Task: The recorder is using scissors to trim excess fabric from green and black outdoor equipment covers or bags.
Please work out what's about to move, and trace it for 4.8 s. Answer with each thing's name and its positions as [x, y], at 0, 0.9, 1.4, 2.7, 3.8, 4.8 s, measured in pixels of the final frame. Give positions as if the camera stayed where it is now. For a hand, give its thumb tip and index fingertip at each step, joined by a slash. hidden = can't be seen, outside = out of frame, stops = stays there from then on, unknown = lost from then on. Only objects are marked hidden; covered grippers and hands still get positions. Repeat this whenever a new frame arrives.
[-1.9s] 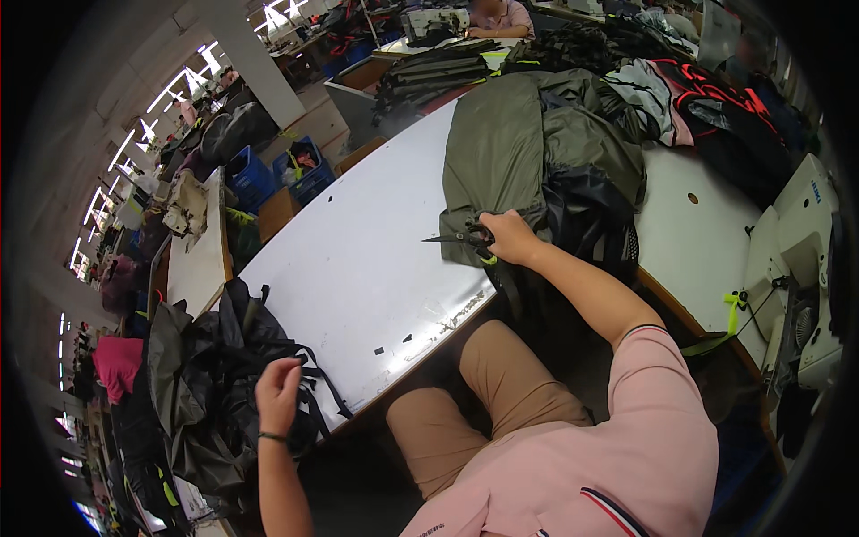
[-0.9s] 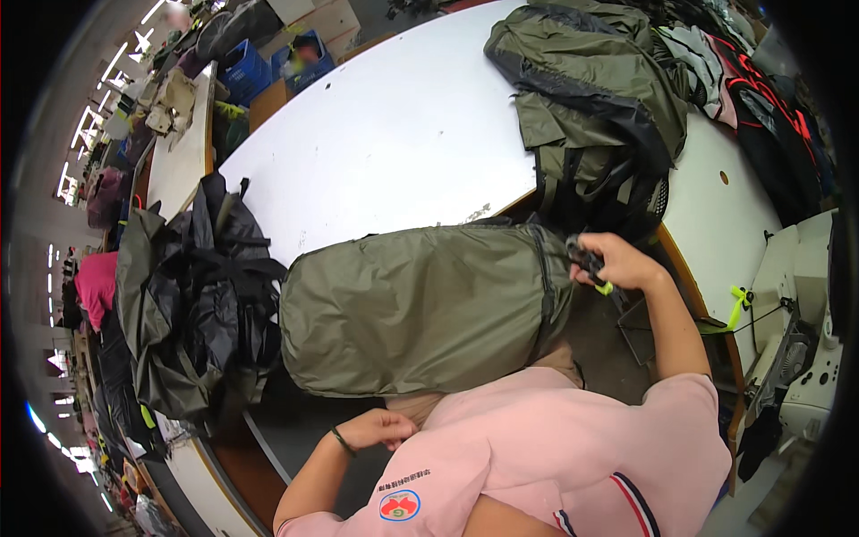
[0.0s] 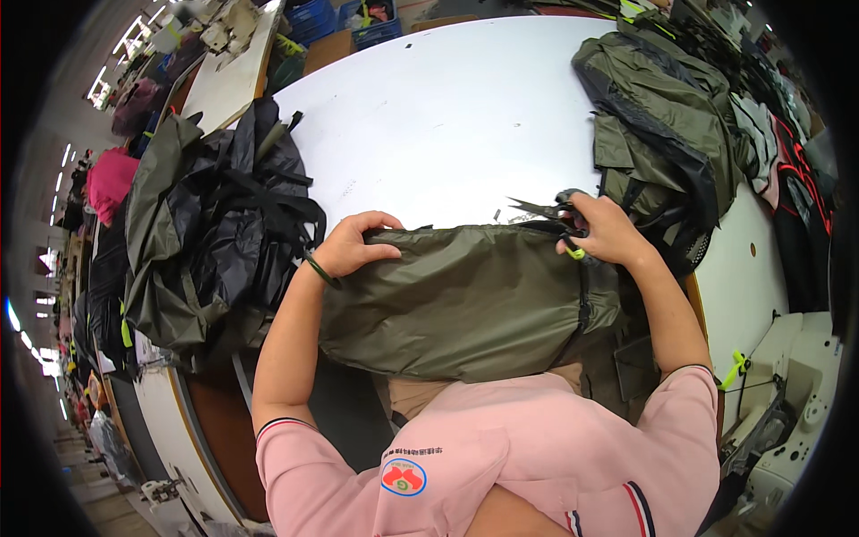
black scissors with neon yellow wrapped handle: [553, 215] [487, 240] [475, 241] [477, 241] [474, 235] [443, 254]
olive and black bag with zipper: [463, 298] [458, 315] [456, 314] [446, 314] [445, 319] [432, 326]
left hand: [399, 256]/[400, 234] [400, 282]/[403, 261] [400, 279]/[403, 259] [400, 277]/[402, 257] [407, 278]/[407, 265] [364, 302]/[372, 273]
right hand: [564, 244]/[579, 219] [499, 270]/[512, 231] [491, 269]/[505, 230] [493, 270]/[502, 227] [481, 261]/[499, 234] [460, 282]/[480, 244]

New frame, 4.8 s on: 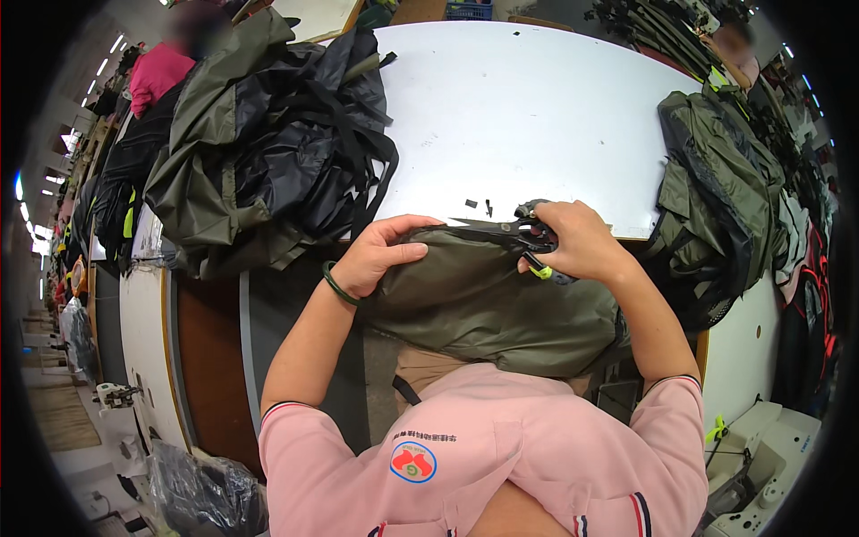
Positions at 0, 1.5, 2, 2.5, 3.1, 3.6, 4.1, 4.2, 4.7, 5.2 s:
black scissors with neon yellow wrapped handle: [514, 232] [507, 210] [661, 83] [654, 269] [626, 359] [664, 280] [670, 269] [667, 272] [665, 272] [658, 262]
olive and black bag with zipper: [486, 298] [488, 301] [503, 156] [644, 162] [503, 274] [529, 290] [550, 294] stops
left hand: [426, 254]/[440, 227] [446, 258]/[460, 226] [514, 358]/[519, 341] [550, 265]/[565, 262] [340, 245]/[332, 215] [604, 235]/[613, 217] [612, 256]/[627, 241] [612, 259]/[630, 244] [613, 265]/[630, 252] [612, 268]/[632, 253]
right hand: [523, 264]/[550, 235] [501, 257]/[522, 220] [628, 33]/[607, 21] unknown

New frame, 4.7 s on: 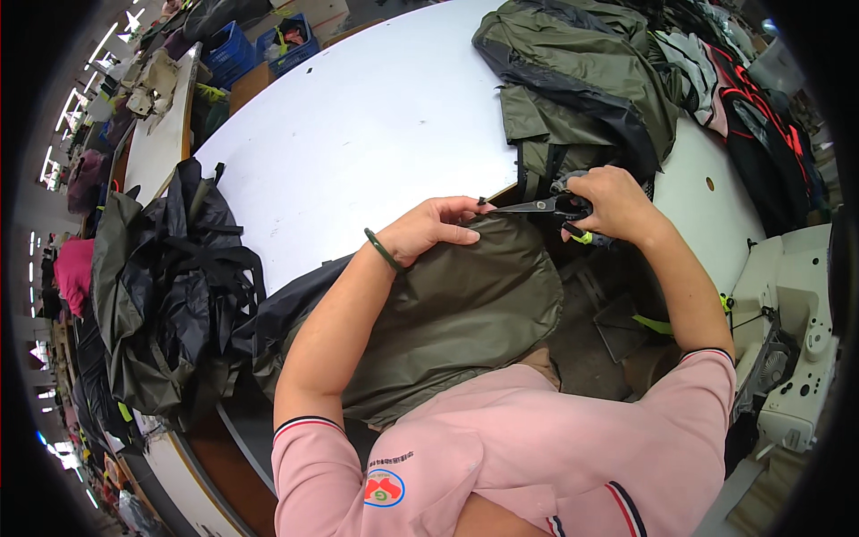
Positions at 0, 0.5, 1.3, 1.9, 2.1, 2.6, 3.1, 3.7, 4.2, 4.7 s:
black scissors with neon yellow wrapped handle: [550, 205] [530, 203] [554, 211] [535, 199] [535, 204] [512, 230] [497, 236] [488, 239] [480, 242] [479, 240]
olive and black bag with zipper: [432, 309] [429, 312] [429, 313] [407, 318] [404, 322] [398, 334] [394, 338] stops
left hand: [477, 241]/[493, 214] [477, 244]/[495, 214] [476, 245]/[497, 215] [398, 279]/[392, 260] [414, 279]/[404, 263] [434, 282]/[423, 273] [432, 281]/[421, 272] [433, 278]/[423, 265] stops
right hand: [568, 231]/[586, 198] [545, 238]/[560, 199] [568, 240]/[589, 206] [528, 221]/[538, 214] [533, 227]/[542, 219] [539, 245]/[548, 211] [524, 249]/[531, 211] [519, 254]/[528, 213] [509, 257]/[516, 217] [508, 244]/[511, 217]

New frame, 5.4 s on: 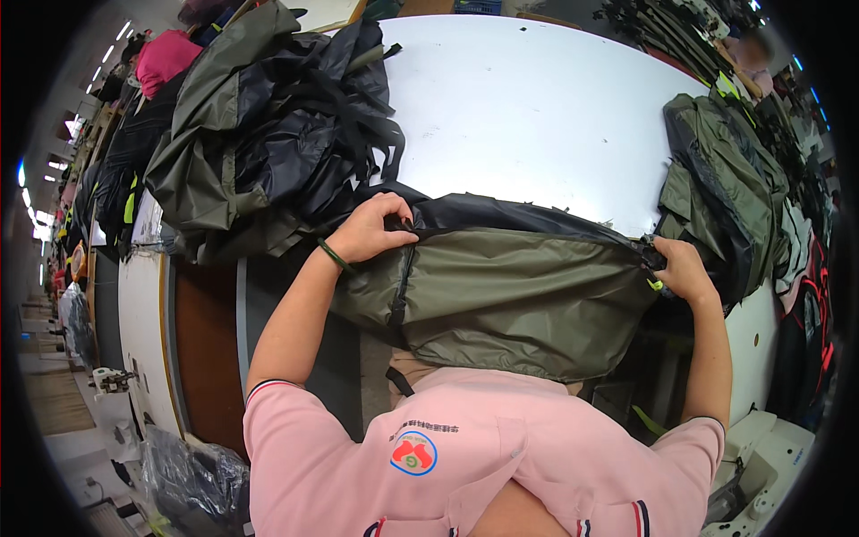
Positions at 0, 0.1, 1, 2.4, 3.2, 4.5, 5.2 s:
black scissors with neon yellow wrapped handle: [642, 252] [631, 243] [478, 235] [531, 203] [657, 195] hidden [675, 213]
olive and black bag with zipper: [490, 285] [488, 285] [491, 298] [490, 293] [252, 124] stops
olive and black bag with dark side panel: [732, 181] [732, 181] [732, 181] [732, 181] [732, 181] [637, 224] [511, 224]
left hand: [413, 241]/[405, 228] [409, 242]/[400, 230] [424, 253]/[410, 232] [423, 237]/[418, 209] [162, 187]/[167, 174] [499, 156]/[500, 149] [418, 178]/[420, 156]
right hand: [654, 266]/[663, 257] [634, 264]/[655, 249] [494, 269]/[524, 233] [528, 242]/[562, 215] [650, 213]/[671, 215] [814, 282]/[824, 281] [658, 227]/[677, 221]

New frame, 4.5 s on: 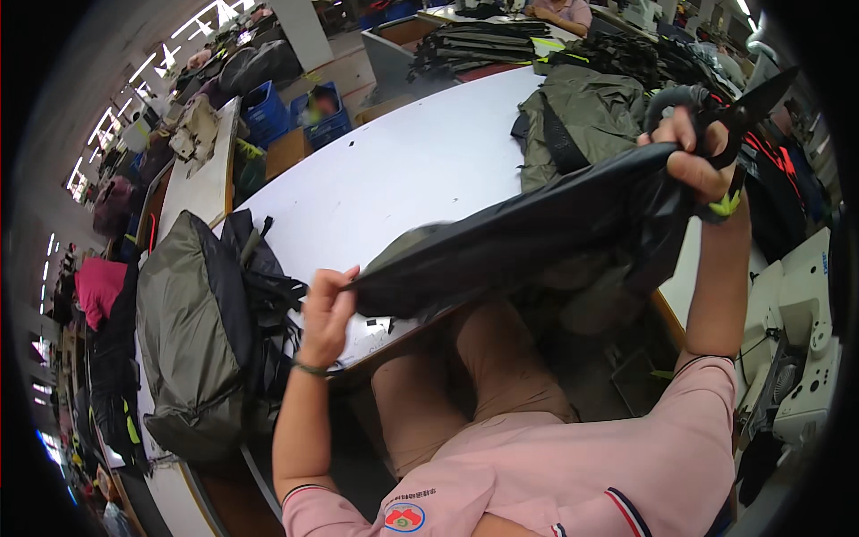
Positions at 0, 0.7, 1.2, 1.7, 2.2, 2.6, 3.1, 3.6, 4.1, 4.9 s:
black scissors with neon yellow wrapped handle: [718, 128] [537, 219] [562, 229] [451, 292] [435, 306] [430, 311] [424, 318] [421, 323] [434, 322] [406, 334]
olive and black bag with dark side panel: [530, 242] [435, 313] [448, 325] [449, 347] [451, 348] [450, 349] [454, 352] stops
left hand: [357, 293]/[353, 288] [323, 335]/[316, 317] [361, 338]/[360, 319] [369, 368]/[376, 339] [370, 371]/[377, 344] [374, 372]/[381, 346] [378, 374]/[384, 346] [381, 376]/[388, 347] [380, 379]/[379, 357] [364, 395]/[355, 377]
right hand: [680, 170]/[697, 151] [531, 243]/[545, 224] [558, 245]/[567, 228] [473, 308]/[469, 265] [460, 325]/[458, 285] [454, 329]/[453, 288] [450, 337]/[451, 293] [448, 344]/[450, 298] [446, 328]/[447, 308] [432, 353]/[434, 307]

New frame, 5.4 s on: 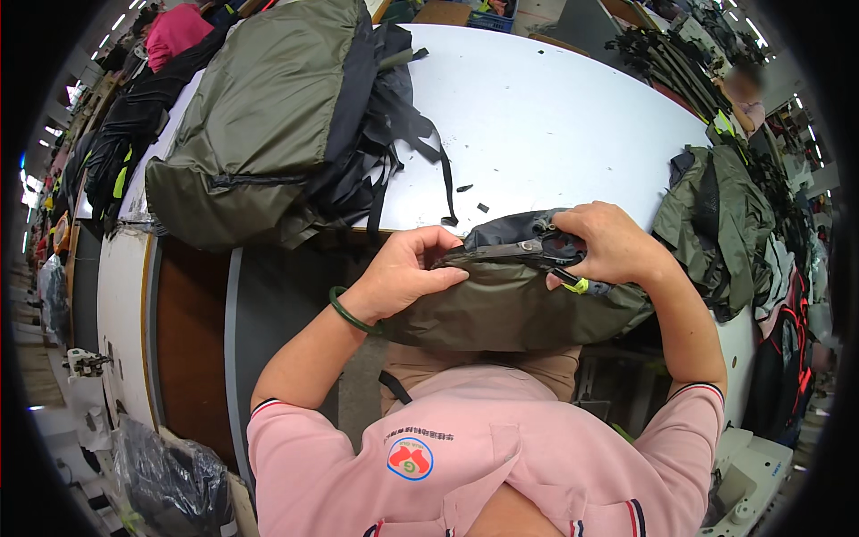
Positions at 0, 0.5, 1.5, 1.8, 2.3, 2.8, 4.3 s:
black scissors with neon yellow wrapped handle: [537, 248] [543, 254] [548, 254] [559, 236] [736, 129] hidden [645, 270]
olive and black bag with dark side panel: [510, 291] [511, 294] [519, 299] [521, 301] [598, 171] [647, 185] [533, 310]
left hand: [464, 278]/[464, 257] [468, 284]/[471, 262] [481, 292]/[488, 273] [485, 293]/[489, 272] [415, 231]/[385, 195] [440, 241]/[453, 212] [532, 272]/[531, 256]
right hand: [552, 285]/[579, 244] [558, 293]/[589, 251] [572, 286]/[596, 242] [571, 274]/[594, 233] [676, 103]/[642, 86] unknown

